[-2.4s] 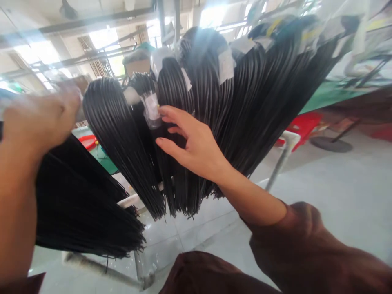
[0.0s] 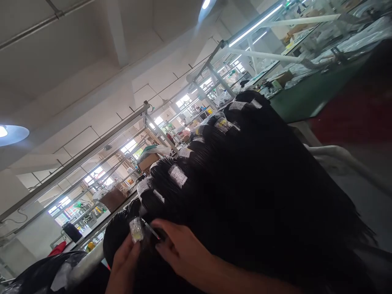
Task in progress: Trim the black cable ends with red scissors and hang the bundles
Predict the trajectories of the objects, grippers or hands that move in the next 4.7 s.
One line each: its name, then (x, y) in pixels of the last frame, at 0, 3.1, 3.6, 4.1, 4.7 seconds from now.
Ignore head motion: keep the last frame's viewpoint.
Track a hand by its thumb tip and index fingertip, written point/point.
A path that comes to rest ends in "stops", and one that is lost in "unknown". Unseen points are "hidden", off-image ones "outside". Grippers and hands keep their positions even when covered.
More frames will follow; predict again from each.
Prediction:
thin black cable bundle with white and yellow label: (142, 243) (143, 243) (145, 243) (148, 243) (150, 243)
left hand: (140, 239)/(142, 223) (138, 235)/(141, 226) (141, 233)/(143, 226) (145, 231)/(141, 227) (150, 228)/(144, 223)

